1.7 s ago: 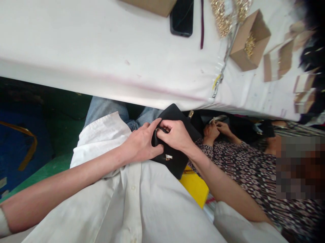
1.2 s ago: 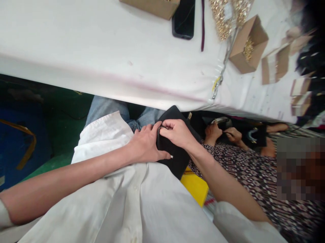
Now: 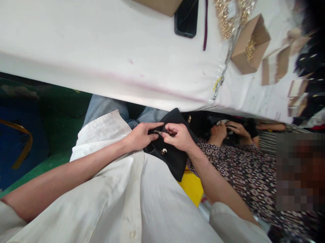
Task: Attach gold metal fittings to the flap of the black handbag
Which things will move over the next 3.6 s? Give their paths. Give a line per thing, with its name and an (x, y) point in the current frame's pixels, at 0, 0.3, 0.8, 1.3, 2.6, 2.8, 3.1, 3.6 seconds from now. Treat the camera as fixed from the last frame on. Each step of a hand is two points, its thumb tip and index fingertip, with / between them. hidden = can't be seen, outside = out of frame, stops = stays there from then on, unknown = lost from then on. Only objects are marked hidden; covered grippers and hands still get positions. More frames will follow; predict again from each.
left hand: (159, 136)/(165, 124) (158, 133)/(163, 124) (159, 132)/(163, 125) (159, 134)/(164, 126) (156, 141)/(164, 128) stops
right hand: (162, 135)/(170, 137) (160, 132)/(167, 136) (168, 134)/(164, 137) (165, 137)/(162, 137) (163, 140)/(163, 141) (164, 140)/(166, 142) stops

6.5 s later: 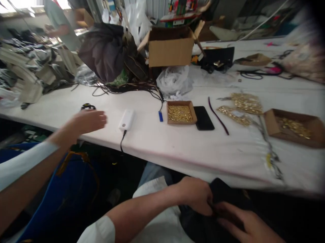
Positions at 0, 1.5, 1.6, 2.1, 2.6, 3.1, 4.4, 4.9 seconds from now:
black handbag: (213, 215) outside (235, 242) (227, 202) (231, 202) (236, 205) (229, 216) (228, 228)
small gold fitting: hidden hidden hidden hidden hidden hidden (188, 110) (214, 142)
left hand: (209, 210)/(209, 205) (205, 206)/(204, 211) (206, 207)/(206, 213) (202, 204)/(206, 205) (202, 205)/(207, 204) (202, 205)/(208, 204) (201, 202)/(202, 205) (200, 201)/(203, 205)
right hand: (217, 214)/(211, 209) (215, 215)/(213, 213) (225, 226)/(223, 223) (245, 234)/(235, 226) (235, 150)/(232, 153) (187, 119)/(190, 116) (190, 110)/(188, 112) (216, 137)/(217, 136)

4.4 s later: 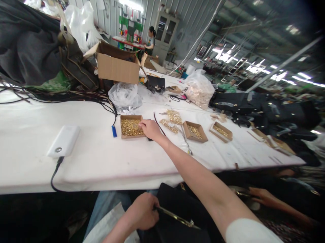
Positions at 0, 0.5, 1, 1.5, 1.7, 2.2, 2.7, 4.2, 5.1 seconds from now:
black handbag: (175, 217) (176, 231) (175, 236) (169, 235) (167, 234) (167, 237) (168, 237) (171, 238) outside
small gold fitting: (140, 125) (159, 153) (166, 174) (160, 214) hidden hidden hidden hidden hidden
left hand: (155, 217)/(157, 219) (154, 215)/(157, 218) (153, 215)/(157, 218) (155, 214)/(158, 219) (153, 214)/(157, 219) (153, 215)/(158, 219) (153, 216)/(157, 222) (153, 215)/(156, 226) outside/(157, 209)
right hand: (141, 125)/(139, 127) (160, 149)/(161, 147) (166, 172)/(167, 169) (163, 215)/(160, 218) (161, 214)/(158, 216) (161, 217)/(158, 220) (161, 217)/(159, 220) (161, 219)/(160, 213) (167, 225)/(164, 224)

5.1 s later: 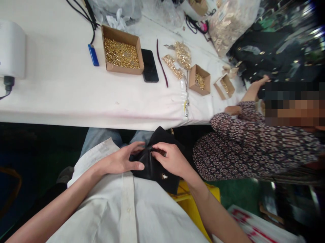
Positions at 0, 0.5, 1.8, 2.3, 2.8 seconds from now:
black handbag: (157, 163) (158, 164) (140, 128) stops
left hand: (145, 166)/(146, 143) (147, 184)/(148, 144) unknown
right hand: (153, 153)/(151, 152) (161, 153)/(160, 155) (156, 151)/(158, 145) unknown

